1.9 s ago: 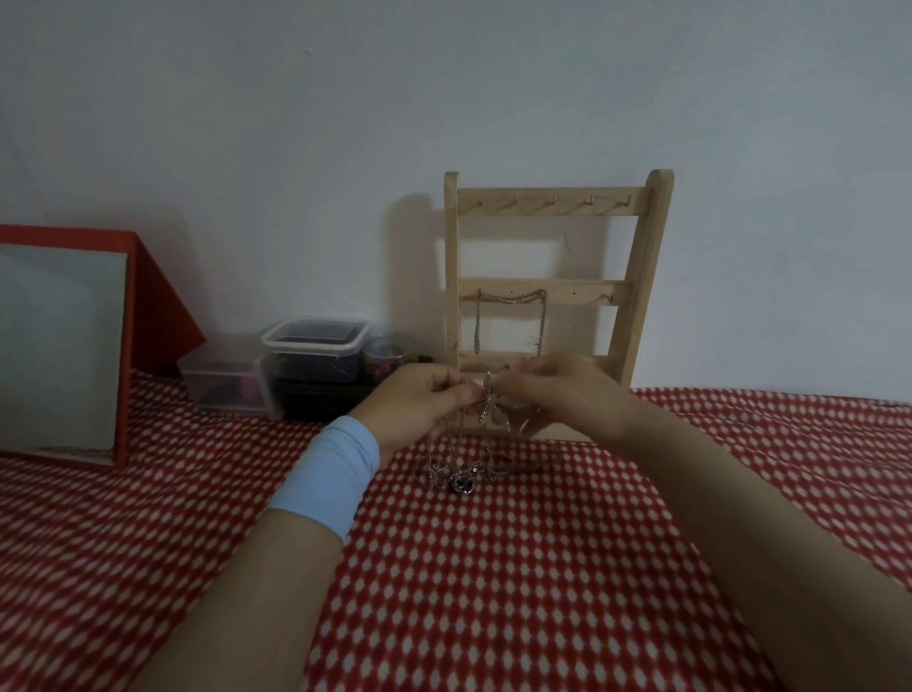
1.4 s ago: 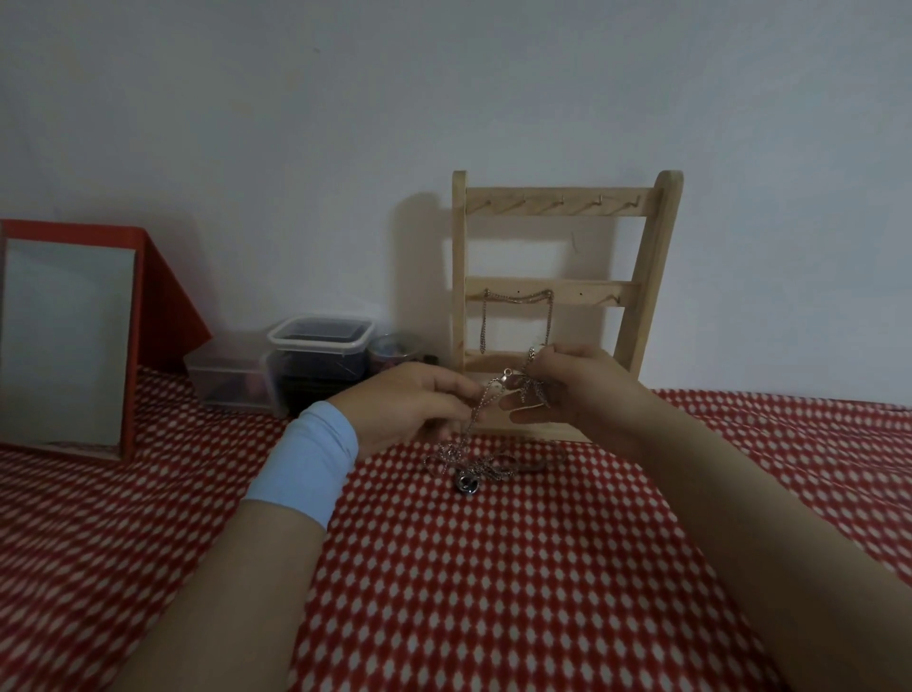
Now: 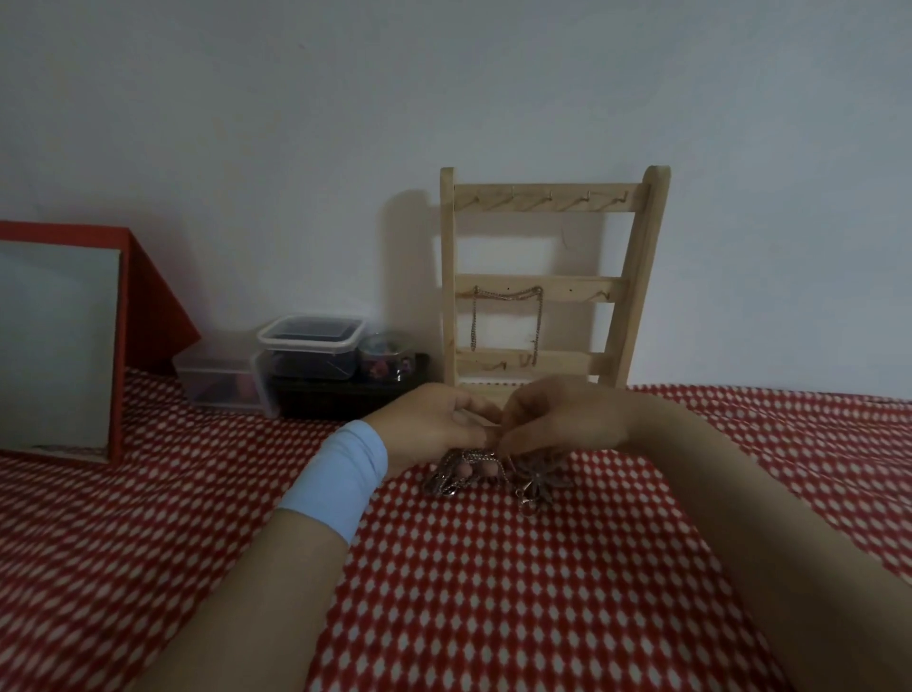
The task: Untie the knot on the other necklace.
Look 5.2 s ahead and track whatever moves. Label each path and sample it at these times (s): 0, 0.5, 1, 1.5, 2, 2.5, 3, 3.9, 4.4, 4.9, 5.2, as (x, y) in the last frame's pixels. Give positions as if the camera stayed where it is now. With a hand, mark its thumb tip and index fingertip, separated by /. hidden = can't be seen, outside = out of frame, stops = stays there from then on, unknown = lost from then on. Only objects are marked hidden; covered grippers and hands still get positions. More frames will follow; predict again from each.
tangled silver pendant necklaces: (489, 468) (493, 467) (490, 469) (498, 475) (501, 492) (485, 445) (467, 421) (448, 443) (474, 436) (480, 443) (476, 436)
left hand: (499, 438)/(508, 424) (477, 436)/(484, 399) (474, 432)/(489, 415) (461, 421)/(492, 438) (466, 456)/(495, 456) (520, 410)/(521, 393) (464, 417)/(460, 449) (477, 407)/(483, 417) (483, 377)/(487, 393) (485, 384)/(502, 399) (460, 345)/(465, 370)
right hand: (494, 444)/(503, 446) (480, 431)/(482, 436) (510, 380)/(505, 394) (546, 428)/(526, 446) (538, 514)/(553, 468) (503, 360)/(508, 371) (539, 327)/(536, 339) (482, 398)/(486, 435) (498, 388)/(493, 405) (494, 387)/(488, 392) (502, 385)/(485, 396)

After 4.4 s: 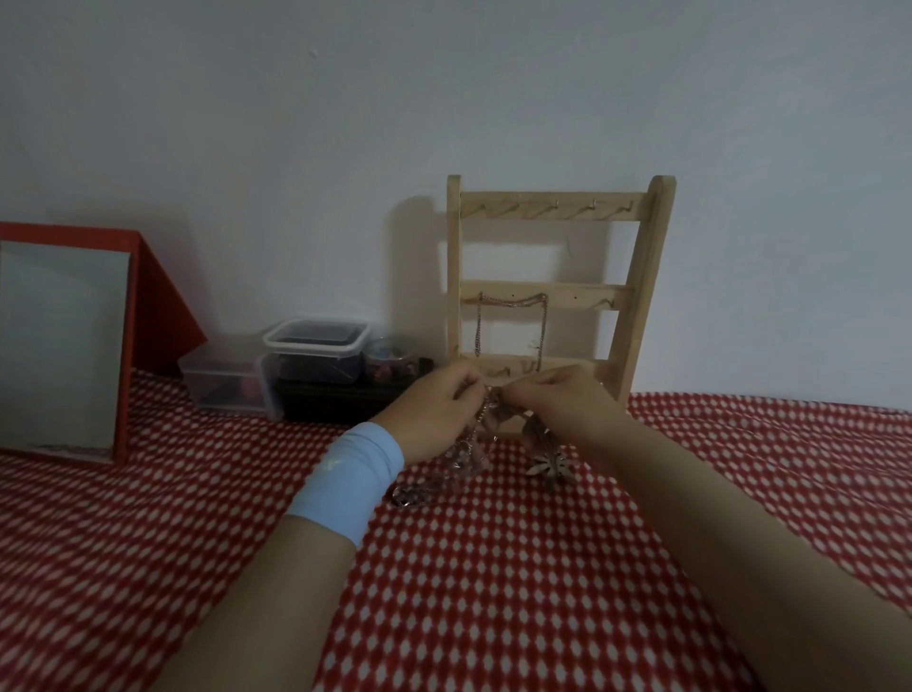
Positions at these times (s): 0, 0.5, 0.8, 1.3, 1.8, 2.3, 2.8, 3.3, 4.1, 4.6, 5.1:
tangled silver pendant necklaces: (477, 442) (483, 449) (479, 442) (490, 445) (487, 447) (485, 448) (475, 445) (428, 492) (416, 463) (460, 456) (442, 482)
left hand: (487, 384)/(491, 399) (489, 391)/(506, 406) (464, 351)/(470, 376) (464, 356)/(458, 378) (520, 395)/(489, 381) (500, 403)/(506, 387) (477, 403)/(470, 394) (413, 463)/(434, 435) (431, 407)/(441, 403) (427, 428)/(430, 405) (432, 475)/(436, 469)
right hand: (502, 394)/(497, 412) (498, 393)/(492, 398) (506, 392)/(489, 402) (518, 391)/(503, 399) (502, 379)/(486, 399) (496, 367)/(487, 383) (500, 408)/(513, 394) (470, 490)/(459, 484) (435, 422)/(423, 440) (470, 399)/(449, 426) (454, 468)/(450, 427)

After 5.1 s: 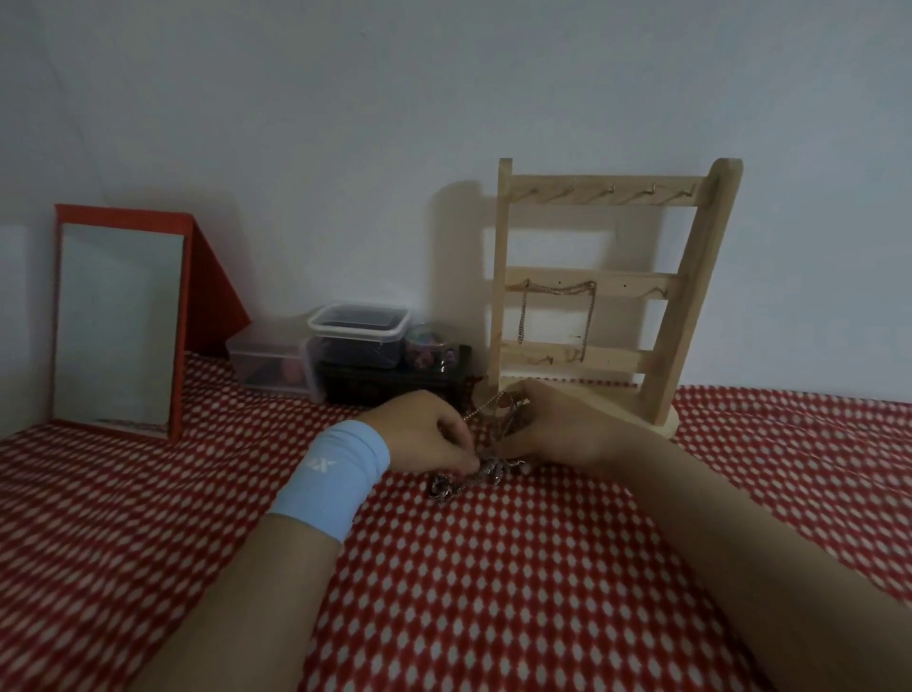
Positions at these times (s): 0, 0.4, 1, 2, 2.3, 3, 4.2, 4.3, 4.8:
tangled silver pendant necklaces: (484, 468) (480, 452) (508, 458) (505, 467) (525, 451) (487, 463) (480, 427) (480, 424) (491, 423)
left hand: (475, 461)/(478, 455) (467, 413)/(471, 419) (508, 484)/(502, 465) (526, 449)/(516, 422) (510, 448)/(515, 448) (521, 437)/(523, 443) (494, 399)/(490, 432) (494, 402)/(492, 436) (493, 395)/(504, 401)
right hand: (496, 454)/(491, 414) (511, 445)/(492, 393) (521, 386)/(511, 399) (506, 392)/(514, 407) (550, 416)/(506, 395) (571, 457)/(554, 429) (502, 425)/(507, 413) (500, 411)/(499, 408) (521, 386)/(515, 402)

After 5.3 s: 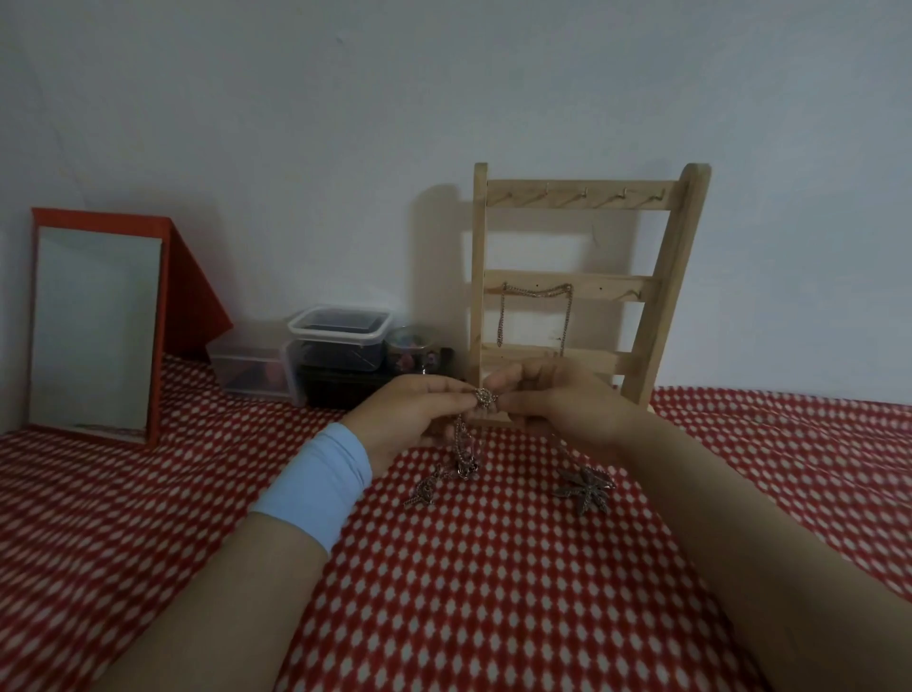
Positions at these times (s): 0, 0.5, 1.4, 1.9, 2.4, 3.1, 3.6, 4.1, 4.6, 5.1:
tangled silver pendant necklaces: (473, 435) (476, 438) (477, 446) (473, 446) (464, 457) (486, 476) (501, 460) (497, 462) (561, 490) (534, 489)
left hand: (474, 400)/(488, 403) (480, 401)/(477, 392) (489, 417)/(484, 382) (485, 404)/(493, 392) (494, 410)/(503, 403) (457, 458)/(441, 483) (487, 420)/(498, 424) (477, 408)/(488, 413) (558, 472)/(540, 487) (564, 471)/(551, 474)
right hand: (500, 403)/(486, 392) (492, 409)/(479, 401) (494, 393)/(501, 401) (506, 401)/(501, 404) (503, 418)/(497, 396) (517, 455)/(510, 453) (509, 441)/(490, 420) (522, 414)/(513, 420) (575, 484)/(568, 462) (559, 499)/(562, 474)

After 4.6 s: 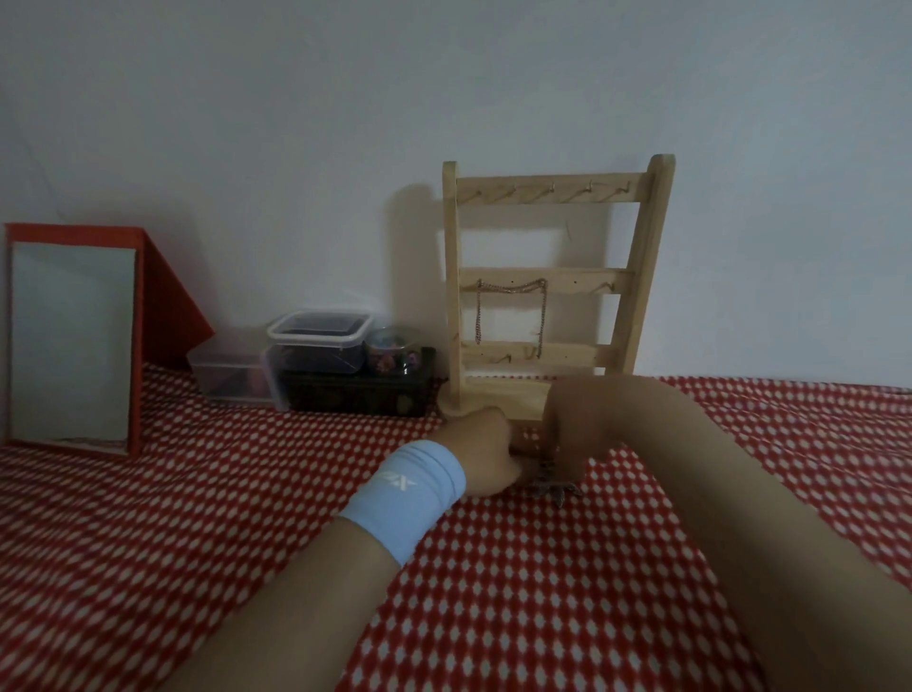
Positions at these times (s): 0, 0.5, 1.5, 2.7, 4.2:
tangled silver pendant necklaces: (542, 484) (515, 484) (459, 411) (441, 401) (457, 429)
left hand: (538, 467)/(521, 482) (544, 465)/(531, 469) (451, 357)/(466, 376) (431, 389)/(411, 419) (453, 419)/(466, 416)
right hand: (556, 478)/(550, 456) (539, 493)/(543, 468) (472, 398)/(478, 412) (527, 334)/(528, 357) (495, 435)/(475, 428)

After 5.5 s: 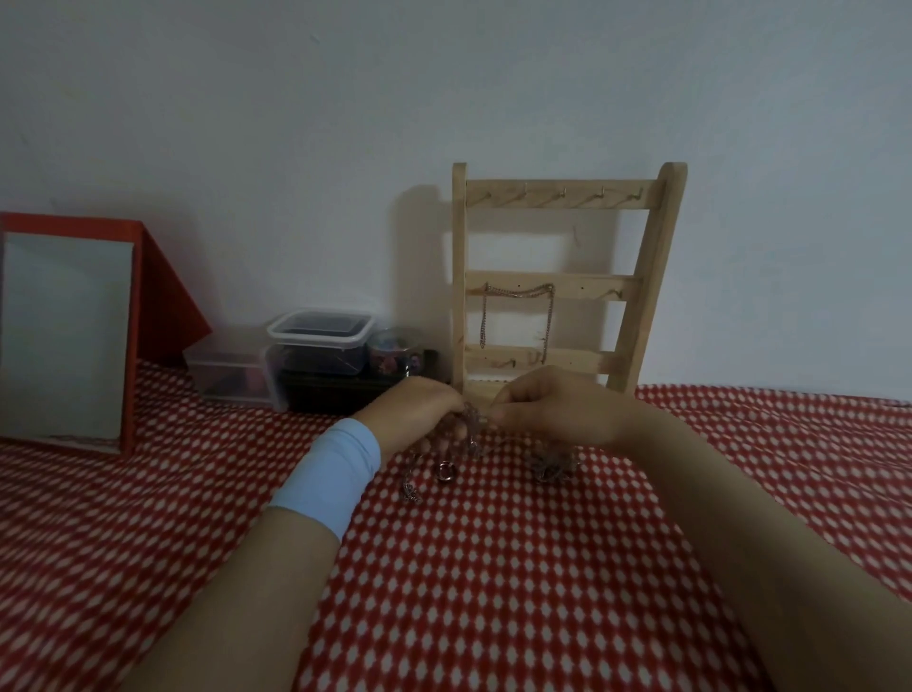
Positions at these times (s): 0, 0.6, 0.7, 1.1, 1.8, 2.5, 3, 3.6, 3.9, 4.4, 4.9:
tangled silver pendant necklaces: (469, 444) (464, 454) (456, 454) (453, 469) (448, 468) (427, 498) (469, 528) (468, 496) (440, 483) (436, 485) (448, 438)
left hand: (461, 415)/(469, 432) (470, 424)/(473, 439) (456, 421)/(459, 436) (447, 433)/(441, 444) (431, 419)/(426, 432) (387, 495)/(412, 478) (427, 492)/(426, 481) (409, 399)/(407, 407) (390, 416)/(391, 425) (423, 456)/(437, 439) (428, 409)/(440, 421)
right hand: (489, 410)/(491, 430) (522, 377)/(548, 401) (524, 392)/(545, 423) (490, 439)/(477, 437) (501, 466)/(493, 462) (462, 507)/(453, 502) (435, 475)/(446, 473) (448, 454)/(443, 460) (460, 456)/(452, 467) (434, 467)/(438, 465) (460, 417)/(456, 420)

